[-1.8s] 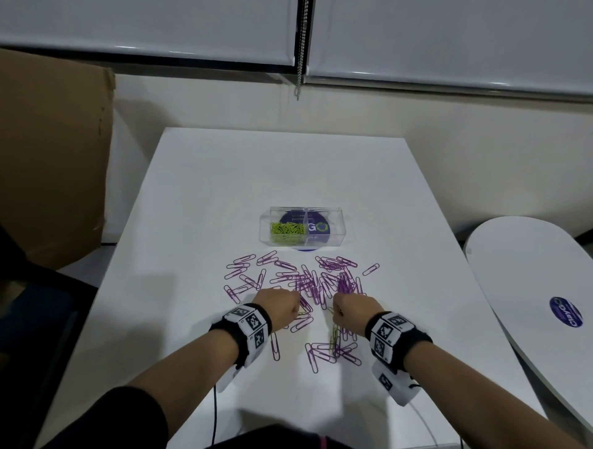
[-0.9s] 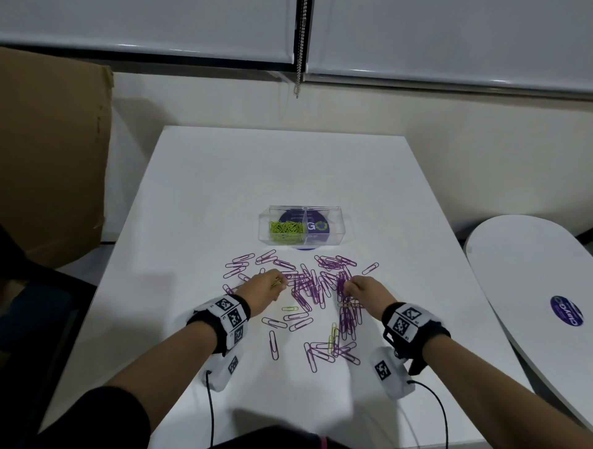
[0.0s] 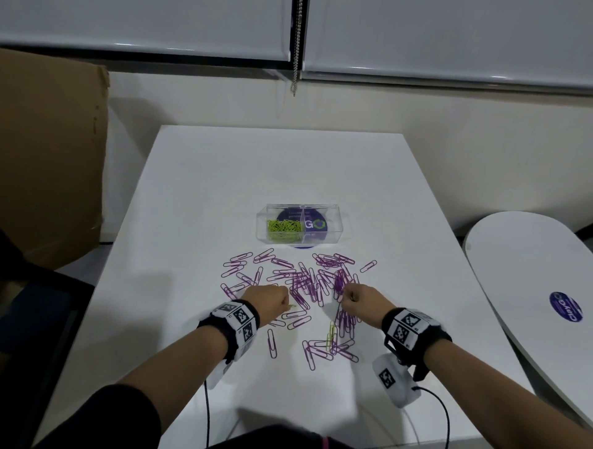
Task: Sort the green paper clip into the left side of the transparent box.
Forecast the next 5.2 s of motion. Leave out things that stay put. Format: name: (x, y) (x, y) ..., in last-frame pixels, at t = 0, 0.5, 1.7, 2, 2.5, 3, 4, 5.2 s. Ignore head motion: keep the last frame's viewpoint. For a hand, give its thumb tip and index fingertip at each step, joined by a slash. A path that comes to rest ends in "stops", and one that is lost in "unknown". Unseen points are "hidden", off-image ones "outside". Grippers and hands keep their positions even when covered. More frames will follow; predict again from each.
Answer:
left hand: (289, 300)/(281, 305) (312, 304)/(311, 306) (294, 308)/(290, 307) (286, 299)/(283, 299) (255, 275)/(257, 276) (258, 255)/(259, 259) (305, 235)/(315, 227) (305, 275)/(310, 272)
right hand: (344, 301)/(348, 305) (331, 332)/(351, 337) (333, 323)/(332, 324) (331, 339)/(326, 332) (330, 304)/(334, 304) (280, 215)/(280, 216) (342, 265)/(346, 245) (341, 278)/(339, 276)

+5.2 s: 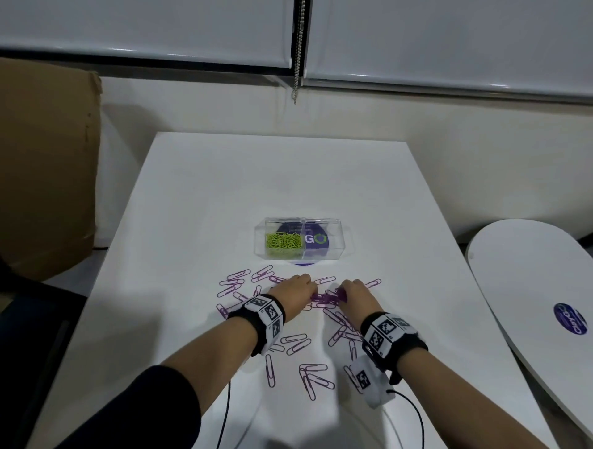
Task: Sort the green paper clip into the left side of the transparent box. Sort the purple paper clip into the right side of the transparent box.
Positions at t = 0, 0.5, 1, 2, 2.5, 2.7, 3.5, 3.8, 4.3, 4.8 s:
bunch of purple paper clips: (340, 295) (335, 296) (331, 297) (336, 249) (315, 235) (319, 242) stops
left hand: (305, 294)/(310, 290) (300, 277)/(297, 278) (276, 276)/(269, 277) (282, 276)/(274, 279) (285, 226)/(278, 232) (312, 216)/(304, 220) (339, 322)/(347, 283) (334, 341)/(340, 298) (315, 306)/(326, 299) (310, 296)/(316, 298)
right hand: (343, 298)/(341, 294) (340, 279)/(349, 287) (321, 308)/(337, 292) (329, 249)/(334, 250) (316, 225)/(313, 220) (357, 231)/(351, 230) (342, 341)/(355, 291) (344, 340)/(352, 295) (353, 315)/(351, 300) (358, 300)/(353, 306)

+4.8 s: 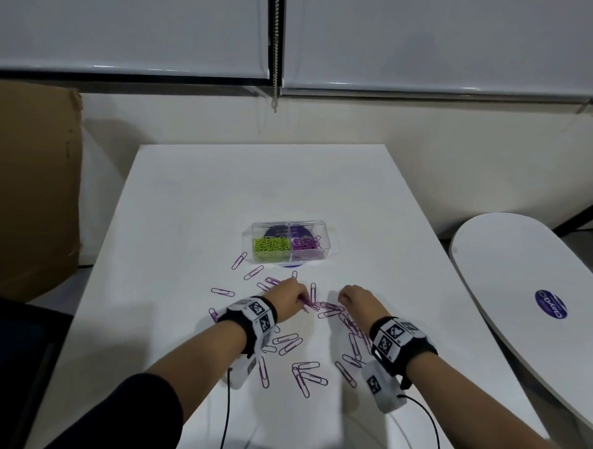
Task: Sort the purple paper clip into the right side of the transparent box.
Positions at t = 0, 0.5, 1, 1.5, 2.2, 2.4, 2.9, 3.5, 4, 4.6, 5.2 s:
bunch of purple paper clips: hidden (274, 309) (274, 309) (274, 309) (280, 304) (279, 304) (276, 294) (263, 248) (313, 235) hidden hidden
left hand: (299, 297)/(306, 299) (261, 295)/(271, 302) (273, 288)/(262, 305) (266, 292)/(263, 287) (278, 310)/(277, 288) (278, 307)/(278, 293) (274, 294)/(274, 291) (260, 248)/(265, 247) (309, 229)/(310, 227) (291, 341)/(303, 303) (278, 344)/(287, 302)
right hand: (346, 297)/(341, 303) (346, 354)/(359, 320) (338, 325)/(347, 317) (340, 306)/(345, 309) (328, 316)/(338, 300) (326, 312)/(333, 303) (327, 300)/(334, 302) (318, 226)/(312, 225) (349, 282)/(344, 279) (334, 381)/(350, 327) (314, 338)/(313, 317)

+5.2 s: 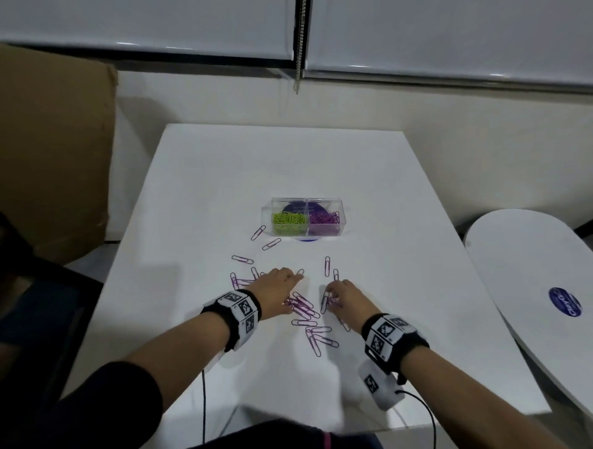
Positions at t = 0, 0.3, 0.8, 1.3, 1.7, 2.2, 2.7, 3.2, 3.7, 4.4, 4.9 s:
bunch of purple paper clips: hidden hidden hidden (322, 292) (342, 289) (360, 288) (338, 287) (317, 286) hidden hidden hidden
bunch of purple paper clips: hidden hidden hidden hidden hidden (275, 297) (285, 292) (286, 284) (263, 262) hidden hidden
left hand: (293, 308)/(303, 271) (303, 323)/(313, 278) (295, 306)/(320, 274) (302, 288)/(303, 283) (293, 267)/(299, 269) (271, 261)/(263, 273) (287, 309)/(289, 278) (284, 284)/(286, 277) (255, 262)/(269, 258) (226, 269)/(228, 271) (251, 269)/(221, 271)
right hand: (327, 304)/(327, 287) (316, 349)/(322, 290) (314, 320)/(329, 285) (332, 284)/(326, 283) (344, 275)/(332, 279) (341, 265)/(354, 275) (312, 299)/(336, 281) (317, 289)/(323, 294) (332, 270)/(329, 270) (345, 275)/(339, 273) (348, 265)/(348, 277)

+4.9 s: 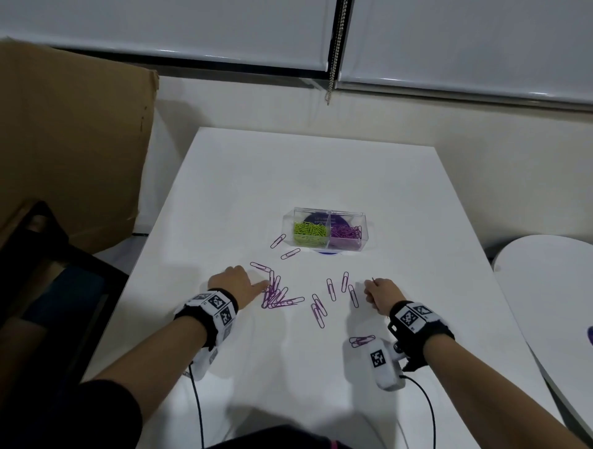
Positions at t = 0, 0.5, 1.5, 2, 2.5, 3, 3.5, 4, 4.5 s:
bunch of purple paper clips: hidden hidden (335, 283) (361, 312) (362, 329) (345, 295) (330, 303) hidden hidden
bunch of purple paper clips: hidden hidden (278, 280) (269, 279) (269, 299) (269, 307) (268, 313) hidden hidden
left hand: (268, 278)/(239, 277) (292, 303)/(275, 286) (274, 279)/(271, 281) (261, 282)/(265, 283) (283, 298)/(259, 309) (274, 320)/(262, 316) (271, 320)/(268, 315) (247, 256)/(249, 261) (272, 286)/(265, 265)
right hand: (367, 283)/(366, 296) (314, 306)/(336, 290) (338, 285)/(332, 279) (351, 317)/(354, 313) (360, 334)/(367, 336) (346, 299)/(342, 301) (325, 305)/(333, 306) (362, 278)/(360, 283) (315, 275)/(331, 273)

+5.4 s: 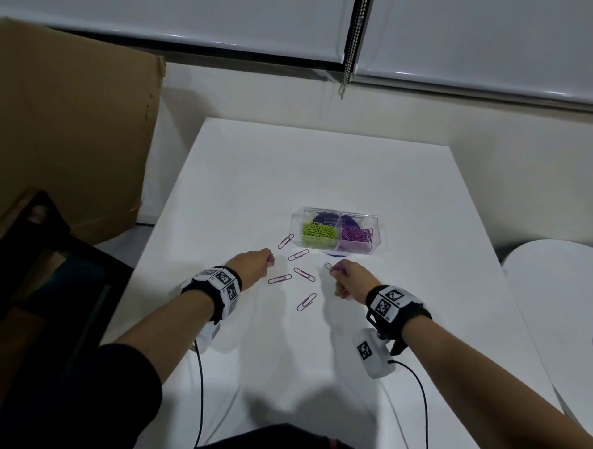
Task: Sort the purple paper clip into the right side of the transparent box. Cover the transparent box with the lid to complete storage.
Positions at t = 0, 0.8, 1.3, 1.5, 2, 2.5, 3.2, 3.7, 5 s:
bunch of purple paper clips: (335, 269) (295, 307) (323, 280) (314, 296) (305, 296) (313, 288) (299, 263) (363, 227) (355, 232)
bunch of purple paper clips: (271, 259) (283, 270) (284, 260) (284, 257) (284, 247) (287, 239) (269, 262) (288, 255) hidden
transparent box lid: (340, 217) (340, 217) (340, 217) (340, 217) (340, 217) (340, 217) (340, 217) (340, 217) (350, 199)
left hand: (264, 262)/(269, 260) (284, 270)/(279, 265) (296, 266)/(295, 259) (306, 275)/(306, 264) (278, 248)/(283, 246) (291, 241)/(281, 234) (266, 259)/(263, 260) (297, 259)/(283, 261) (329, 191)/(329, 182)
right hand: (333, 270)/(330, 275) (287, 315)/(295, 302) (323, 285)/(315, 271) (312, 294)/(306, 288) (307, 296)/(311, 288) (313, 288)/(316, 290) (299, 265)/(307, 273) (365, 223)/(366, 227) (372, 211)/(366, 214)

